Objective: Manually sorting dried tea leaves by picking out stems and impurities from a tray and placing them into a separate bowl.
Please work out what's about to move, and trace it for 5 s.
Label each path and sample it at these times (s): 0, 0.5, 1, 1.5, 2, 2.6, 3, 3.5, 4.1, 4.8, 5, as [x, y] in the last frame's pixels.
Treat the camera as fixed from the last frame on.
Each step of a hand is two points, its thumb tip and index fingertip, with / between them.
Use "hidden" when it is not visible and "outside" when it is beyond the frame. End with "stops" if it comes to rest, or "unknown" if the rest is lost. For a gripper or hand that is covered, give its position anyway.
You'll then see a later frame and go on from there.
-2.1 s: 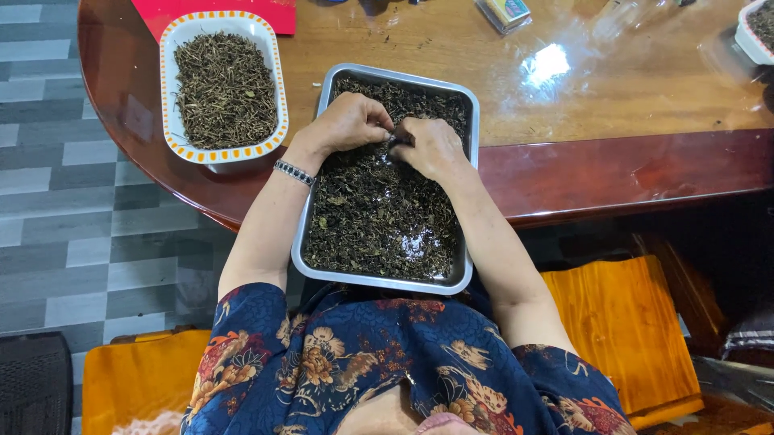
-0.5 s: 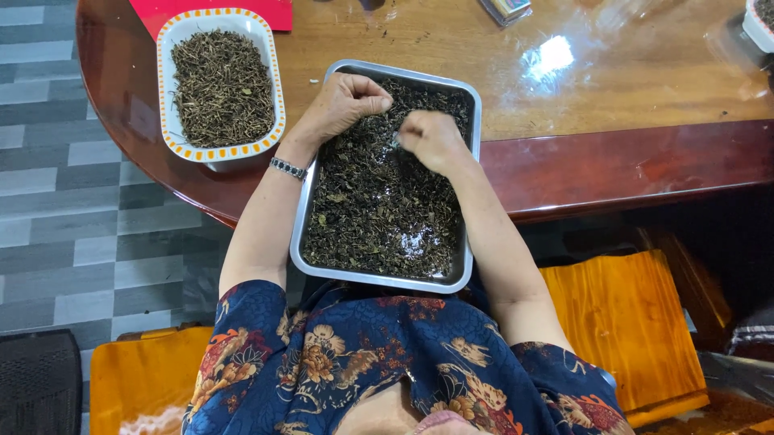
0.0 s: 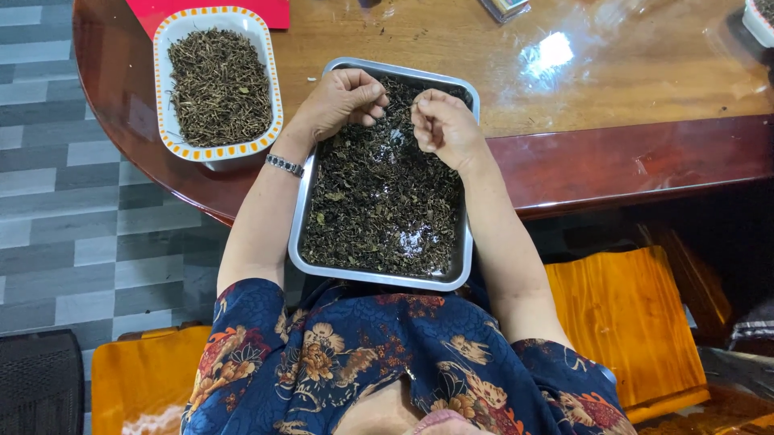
rectangular metal tray of tea leaves: [386, 174] [386, 174] [386, 174] [386, 174] [386, 174] [386, 174] [386, 174] [386, 174] [386, 174] [391, 165] [387, 155]
left hand: [381, 89]/[380, 93] [384, 91]/[390, 91] [388, 88]/[386, 95] [389, 92]/[388, 98] [384, 85]/[383, 92] [384, 133]/[393, 127] [373, 133]/[380, 132] [375, 129]/[373, 128] [379, 112]/[383, 104] [366, 94]/[369, 83] [360, 87]/[361, 79]
right hand: [415, 105]/[418, 109] [404, 116]/[401, 119] [393, 139]/[404, 144] [408, 117]/[413, 109] [385, 131]/[386, 132] [414, 110]/[410, 108] [392, 146]/[420, 119] [412, 115]/[411, 121] [429, 109]/[433, 97] [395, 111]/[397, 102] [394, 77]/[402, 93]

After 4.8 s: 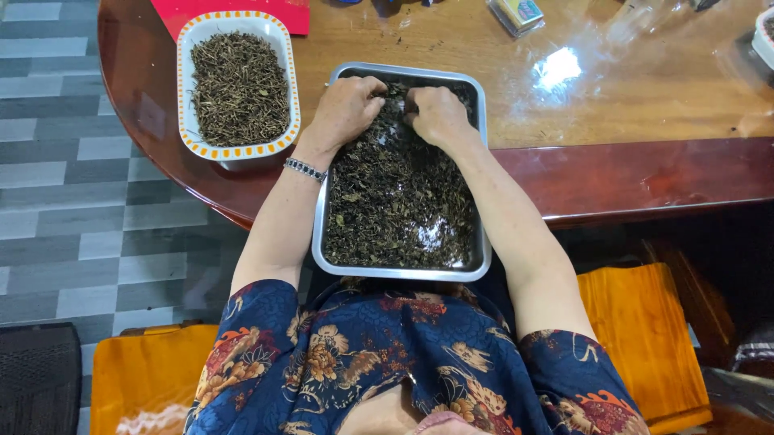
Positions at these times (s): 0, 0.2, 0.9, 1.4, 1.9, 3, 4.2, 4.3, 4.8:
left hand: [381, 100]/[383, 90] [375, 94]/[376, 86] [374, 108]/[374, 106] [371, 109]/[369, 108] [372, 111]/[371, 110] [374, 101]/[374, 96] [370, 76]/[363, 75] [372, 75]/[364, 75] [372, 78]/[376, 72]
right hand: [408, 118]/[411, 109] [409, 84]/[417, 101] [388, 114]/[390, 106] [396, 104]/[398, 102] [395, 120]/[393, 112] [404, 104]/[409, 101] [418, 116]/[422, 112] [423, 115]/[422, 115] [414, 89]/[414, 98]

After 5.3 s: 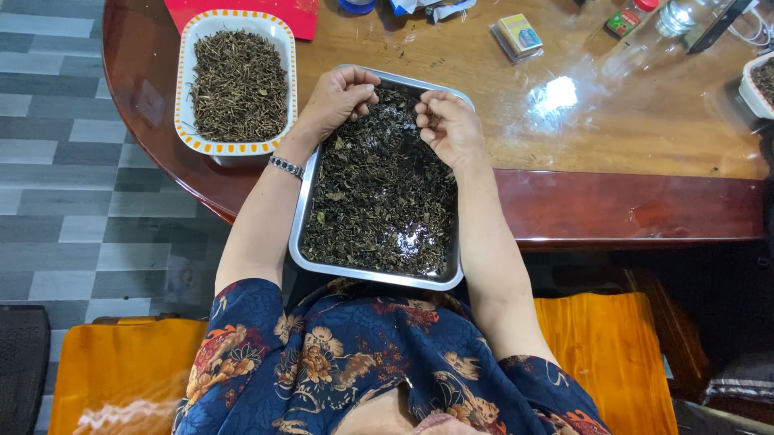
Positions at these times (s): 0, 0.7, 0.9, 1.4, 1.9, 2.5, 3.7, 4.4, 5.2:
left hand: [374, 90]/[378, 84] [372, 87]/[379, 85] [372, 86]/[379, 85] [378, 103]/[379, 106] [366, 132]/[363, 131] [380, 100]/[371, 105] [382, 102]/[387, 97] [378, 94]/[388, 93] [381, 109]/[381, 84]
right hand: [426, 103]/[425, 98] [416, 168]/[410, 158] [416, 153]/[412, 154] [402, 111]/[402, 101] [387, 125]/[383, 121] [356, 138]/[375, 128] [406, 109]/[396, 110] [398, 117]/[408, 129] [397, 121]/[403, 130]

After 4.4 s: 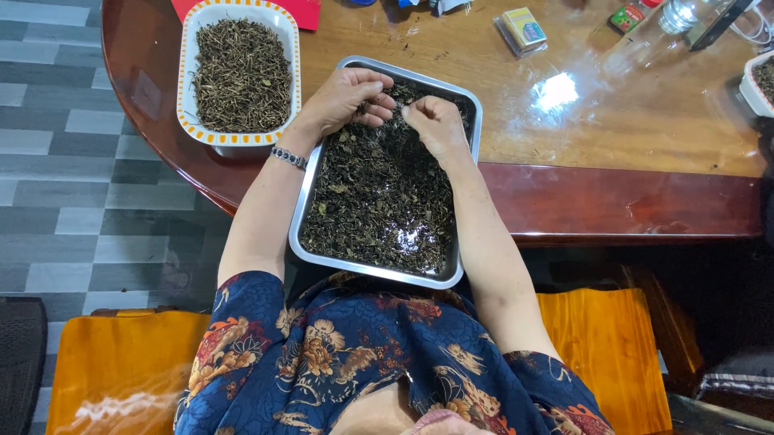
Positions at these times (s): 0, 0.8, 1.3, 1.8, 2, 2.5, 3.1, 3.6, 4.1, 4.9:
left hand: [383, 86]/[393, 85] [386, 101]/[386, 76] [391, 99]/[395, 98] [396, 110]/[398, 108] [395, 111]/[393, 109] [382, 127]/[386, 116] [381, 128]/[383, 121] [386, 120]/[392, 112] [385, 130]/[389, 127] [381, 132]/[385, 130]
right hand: [403, 110]/[412, 122] [401, 113]/[407, 123] [396, 147]/[408, 151] [400, 124]/[407, 132] [425, 93]/[432, 109] [425, 112]/[420, 106] [410, 133]/[403, 127] [419, 101]/[416, 111] [403, 124]/[406, 116] [397, 131]/[397, 125]

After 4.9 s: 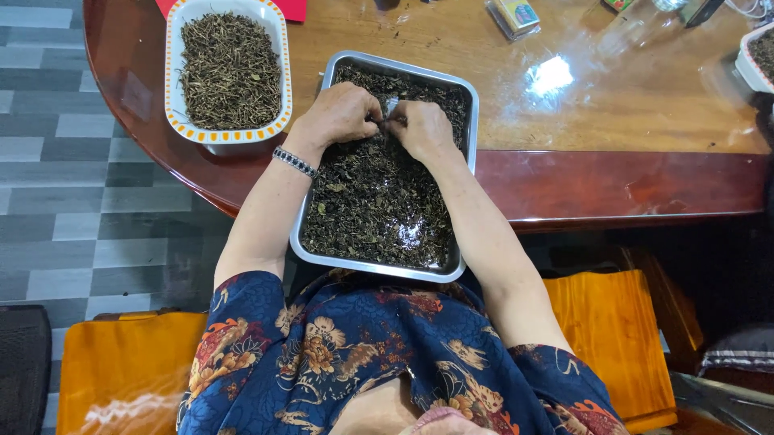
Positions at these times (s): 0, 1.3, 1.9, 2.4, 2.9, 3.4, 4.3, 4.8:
left hand: [375, 126]/[380, 124] [389, 89]/[385, 93] [376, 87]/[380, 78] [371, 92]/[384, 89] [373, 101]/[387, 95] [359, 92]/[383, 87] [375, 93]/[387, 90] [395, 108]/[394, 105]
right hand: [392, 124]/[391, 119] [420, 90]/[424, 108] [347, 170]/[340, 142] [373, 143]/[379, 126] [404, 123]/[397, 118] [401, 113]/[395, 111] [390, 121]/[391, 118] [396, 104]/[395, 109]

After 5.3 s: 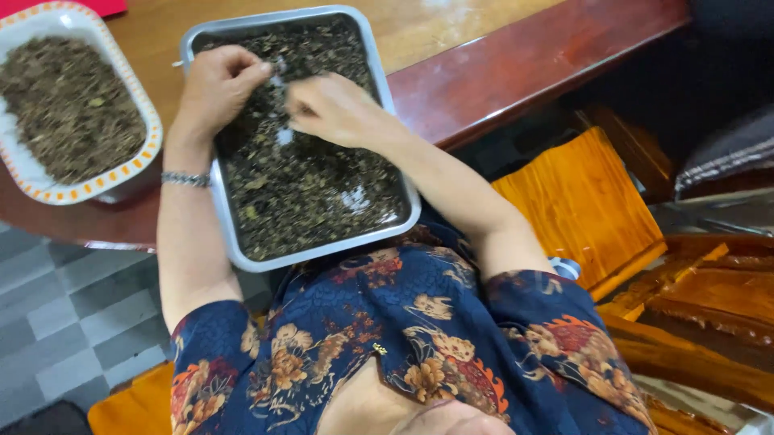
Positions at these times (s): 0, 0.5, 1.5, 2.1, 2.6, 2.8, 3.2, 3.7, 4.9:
left hand: [268, 67]/[263, 76] [233, 33]/[230, 43] [92, 29]/[89, 78] [245, 56]/[223, 24] [242, 66]/[227, 43] [240, 66]/[227, 44] [231, 62]/[230, 44] [215, 59]/[223, 39] [253, 83]/[245, 69]
right hand: [292, 119]/[295, 118] [252, 29]/[241, 39] [347, 58]/[367, 84] [308, 111]/[319, 84] [284, 7]/[286, 16] [265, 36]/[287, 19] [273, 23]/[277, 44] [245, 47]/[259, 71] [303, 73]/[292, 76]

